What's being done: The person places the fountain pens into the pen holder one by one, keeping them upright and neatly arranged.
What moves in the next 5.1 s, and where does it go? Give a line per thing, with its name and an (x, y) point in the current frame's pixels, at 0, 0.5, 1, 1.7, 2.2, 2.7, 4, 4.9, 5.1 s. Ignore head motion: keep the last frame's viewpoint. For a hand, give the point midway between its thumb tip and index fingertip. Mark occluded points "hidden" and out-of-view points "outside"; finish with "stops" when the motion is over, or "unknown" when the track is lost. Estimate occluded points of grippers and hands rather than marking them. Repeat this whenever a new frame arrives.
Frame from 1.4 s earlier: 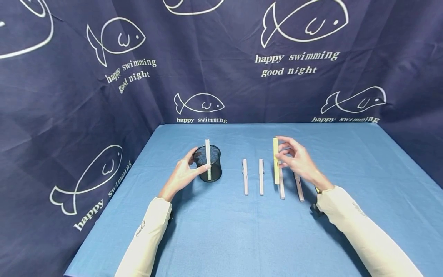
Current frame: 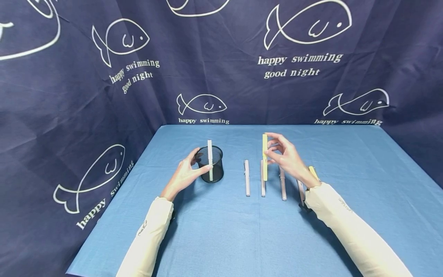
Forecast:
yellow fountain pen: (265, 158) (261, 157) (257, 156) (251, 154) (246, 154) (243, 153) (232, 148) (229, 146) (227, 146)
right hand: (270, 143) (266, 143) (262, 141) (256, 139) (251, 139) (247, 138) (236, 133) (233, 131) (232, 130)

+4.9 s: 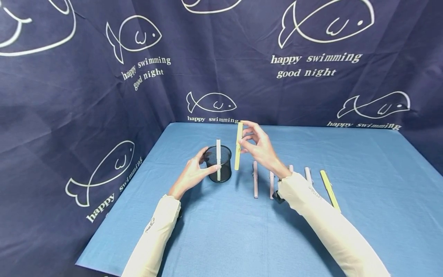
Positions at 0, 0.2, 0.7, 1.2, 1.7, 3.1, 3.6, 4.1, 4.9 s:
yellow fountain pen: (239, 146) (237, 146) (236, 144) (234, 143) (232, 141) (220, 160) stops
right hand: (244, 131) (243, 131) (241, 129) (241, 128) (238, 125) (235, 128) (242, 130) (248, 131) (259, 133)

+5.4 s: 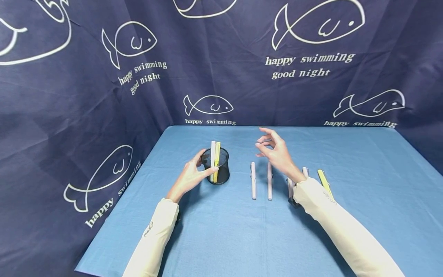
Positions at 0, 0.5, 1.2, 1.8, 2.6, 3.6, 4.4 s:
right hand: (262, 136) (271, 137) (285, 138) (293, 141) (301, 142) (315, 149) (327, 155)

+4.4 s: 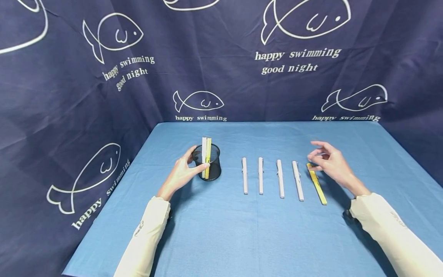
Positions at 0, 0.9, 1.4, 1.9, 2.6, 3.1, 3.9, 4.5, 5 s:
right hand: (316, 149) (321, 154) (323, 158) (321, 163) (319, 166) (317, 167) (316, 170) (319, 170) (319, 167)

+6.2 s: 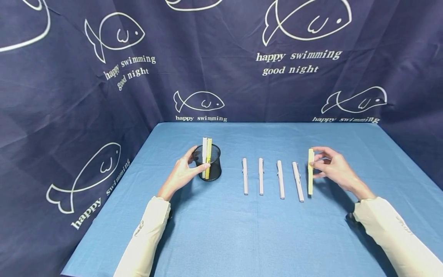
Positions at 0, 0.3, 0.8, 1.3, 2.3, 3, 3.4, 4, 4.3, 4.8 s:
yellow fountain pen: (311, 172) (310, 170) (306, 169) (303, 166) (296, 164) (287, 161) (282, 159) (277, 156) (276, 155) (272, 156)
right hand: (316, 157) (314, 155) (310, 154) (308, 152) (300, 149) (292, 146) (287, 143) (281, 140) (281, 140) (278, 140)

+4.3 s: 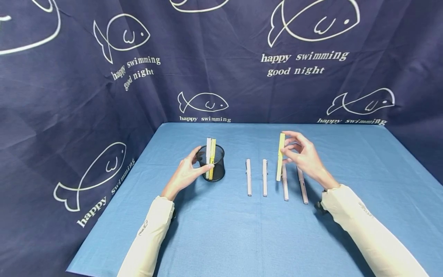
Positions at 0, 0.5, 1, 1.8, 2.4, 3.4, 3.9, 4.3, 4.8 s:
yellow fountain pen: (280, 157) (277, 158) (273, 157) (267, 156) (263, 155) (256, 154) (253, 154) (251, 154) (246, 153)
right hand: (286, 142) (282, 142) (279, 142) (272, 139) (269, 140) (261, 139) (258, 138) (256, 139) (252, 138)

